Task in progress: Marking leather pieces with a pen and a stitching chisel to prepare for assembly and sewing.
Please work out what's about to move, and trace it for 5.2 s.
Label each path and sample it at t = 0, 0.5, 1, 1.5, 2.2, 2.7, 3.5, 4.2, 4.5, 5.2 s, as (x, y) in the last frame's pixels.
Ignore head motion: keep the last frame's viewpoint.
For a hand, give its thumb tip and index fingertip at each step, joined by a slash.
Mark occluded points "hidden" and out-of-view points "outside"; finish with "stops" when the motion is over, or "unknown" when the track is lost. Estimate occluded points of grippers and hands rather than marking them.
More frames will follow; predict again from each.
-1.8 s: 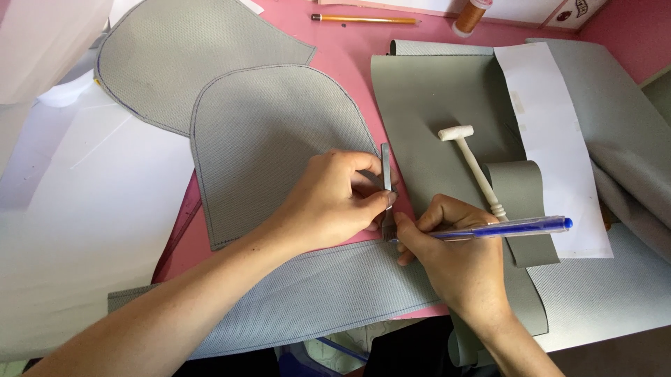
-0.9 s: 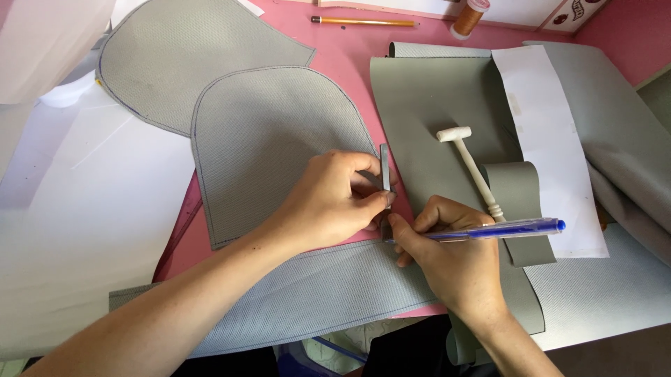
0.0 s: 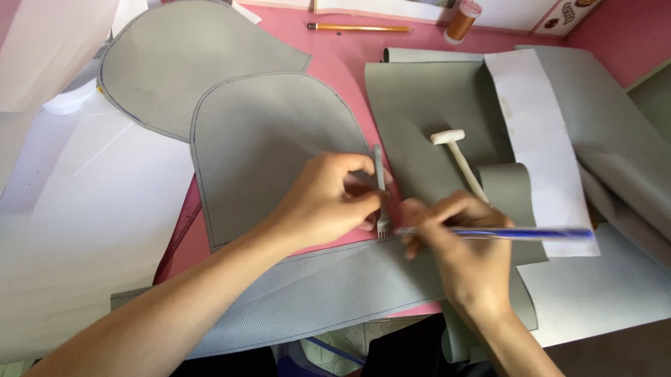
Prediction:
blue ballpoint pen: (493, 232) (487, 321) (451, 322) (454, 293) (465, 252) (462, 253) (455, 231) (431, 250) (430, 239) (431, 238)
metal stitching chisel: (381, 193) (326, 149) (300, 220) (261, 255) (143, 277) (135, 257) (139, 246) (139, 248) (140, 255) (128, 269)
long gray leather strip: (288, 296) (288, 296) (295, 287) (287, 288) (281, 287) (278, 286) (283, 271) (271, 278) (272, 277) (271, 284)
left hand: (373, 201)/(391, 198) (342, 183)/(337, 152) (313, 230)/(334, 208) (299, 257)/(274, 254) (176, 285)/(177, 281) (167, 271)/(165, 270) (172, 253)/(176, 248) (171, 254)/(174, 242) (168, 265)/(174, 245) (159, 273)/(168, 286)
right hand: (408, 203)/(425, 233) (420, 305)/(417, 271) (401, 298)/(398, 263) (396, 295)/(413, 234) (407, 250)/(420, 221) (407, 251)/(416, 218) (406, 229)/(421, 212) (406, 228)/(405, 230) (411, 218)/(409, 231) (416, 216)/(412, 232)

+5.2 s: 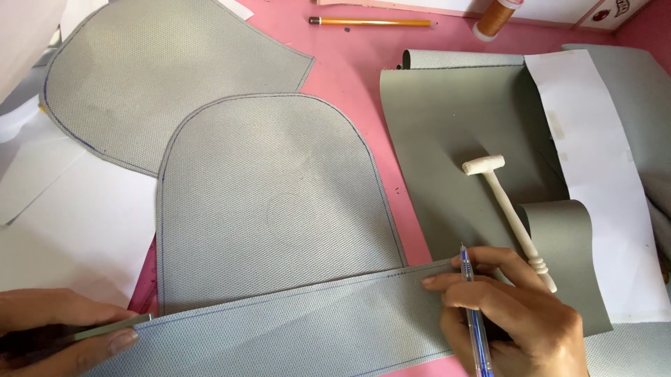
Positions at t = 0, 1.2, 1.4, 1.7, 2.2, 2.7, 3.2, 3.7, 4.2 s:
blue ballpoint pen: (475, 323) (456, 337) (457, 331) (460, 325) (462, 336) (465, 342) (463, 337) (463, 323) (461, 324)
metal stitching chisel: (92, 332) (98, 329) (105, 325) (109, 324) (100, 331) (96, 327) stops
long gray leather strip: (267, 340) (272, 344) (264, 349) (272, 348) stops
left hand: (132, 334)/(145, 346) (136, 328)/(145, 310) (144, 336)/(139, 327) (140, 334)/(147, 323) (122, 348)/(156, 310) (127, 343)/(177, 272) (120, 351)/(169, 279) (123, 354)/(166, 257) (119, 353)/(174, 277)
right hand: (453, 286)/(449, 312) (435, 304)/(429, 316) (433, 308)/(428, 323) (438, 308)/(431, 326) (432, 318)/(425, 324) (429, 318)/(426, 325) (431, 317)/(428, 323) (441, 307)/(430, 315) (437, 307)/(431, 321)

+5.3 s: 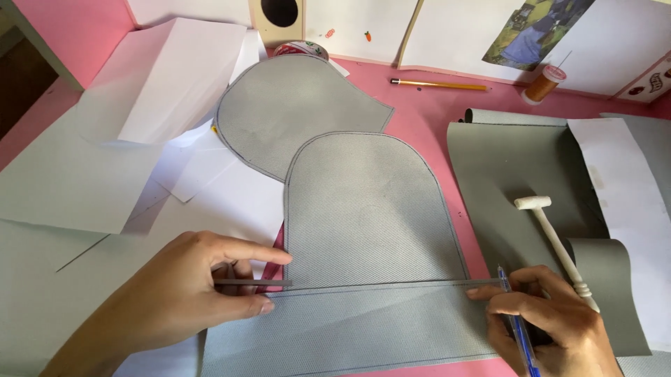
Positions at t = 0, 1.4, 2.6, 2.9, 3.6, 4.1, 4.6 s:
metal stitching chisel: (246, 282) (244, 275) (295, 286) (293, 288) (291, 291) (285, 273) (284, 267)
left hand: (270, 309)/(294, 266) (266, 301)/(288, 276) (291, 301)/(276, 311) (291, 300)/(273, 312) (288, 302)/(259, 306) (298, 305)/(273, 307) (300, 308)/(291, 299)
right hand: (498, 313)/(491, 316) (481, 309)/(486, 312) (483, 318)/(484, 310) (482, 320)/(485, 312) (486, 314)/(486, 309) (480, 323)/(476, 301) (478, 321)/(485, 312)

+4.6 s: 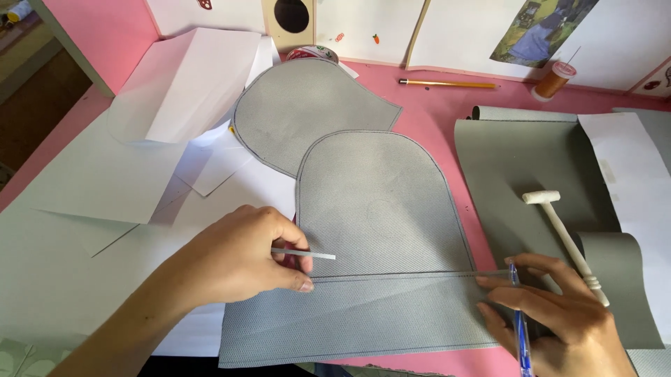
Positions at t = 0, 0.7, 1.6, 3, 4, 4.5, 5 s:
blue ballpoint pen: (520, 325) (517, 326) (417, 274) (370, 262) outside outside (620, 291)
metal stitching chisel: (295, 252) (294, 250) (268, 252) (258, 245) (310, 169) (374, 186) (480, 252)
arch-shaped gray leather panel: (380, 204) (380, 204) (380, 204) (380, 204) (377, 194) (387, 184) (376, 178)
left hand: (310, 290)/(301, 282) (310, 292)/(299, 280) (275, 289)/(277, 282) (271, 291)/(270, 273) (340, 199)/(306, 191) (404, 228)/(364, 204) (486, 269)/(483, 259)
right hand: (482, 307)/(488, 298) (491, 306)/(486, 300) (334, 252)/(357, 282) (299, 256)/(321, 281) outside outside/(402, 364) (558, 248)/(537, 243)

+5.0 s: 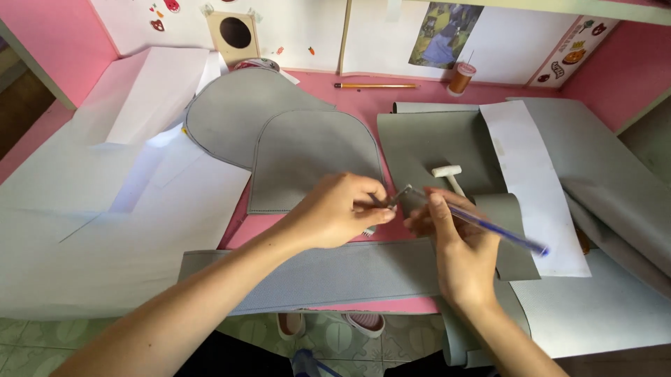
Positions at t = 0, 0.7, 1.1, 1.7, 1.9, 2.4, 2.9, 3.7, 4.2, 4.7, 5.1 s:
blue ballpoint pen: (477, 221) (463, 206) (467, 207) (448, 224) (447, 227) (445, 227) (444, 226) (441, 226) (440, 224) (447, 224) (439, 226)
left hand: (387, 217)/(388, 212) (382, 201)/(371, 205) (381, 202)/(369, 205) (381, 204)/(366, 206) (374, 204)/(372, 199) stops
right hand: (435, 195)/(424, 195) (408, 204)/(411, 214) (415, 206)/(428, 209) (392, 215)/(412, 234) (396, 219)/(402, 235) (395, 225)/(397, 238) (395, 226)/(394, 238) (391, 222)/(395, 239) (391, 224)/(391, 239) (399, 222)/(403, 235) (388, 221)/(394, 237)

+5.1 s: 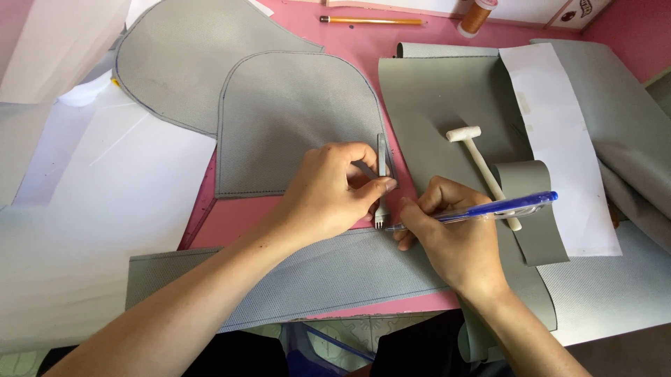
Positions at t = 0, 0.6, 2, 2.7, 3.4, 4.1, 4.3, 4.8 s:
blue ballpoint pen: (472, 213) (470, 212) (472, 216) (466, 214) (495, 205) (490, 206) (501, 208) (476, 224)
metal stitching chisel: (381, 181) (381, 180) (381, 181) (382, 181) (380, 174) (370, 184) stops
left hand: (386, 181)/(382, 179) (387, 184)/(380, 180) (385, 183)/(380, 180) (385, 183)/(380, 180) (384, 173)/(382, 172) (370, 184)/(370, 175) (380, 184)/(367, 191) (367, 186)/(368, 179)
right hand: (403, 205)/(413, 227) (400, 205)/(408, 228) (395, 205)/(408, 229) (390, 208)/(402, 229) (429, 184)/(446, 208) (416, 184)/(434, 209) (410, 185)/(453, 220) (412, 204)/(416, 226)

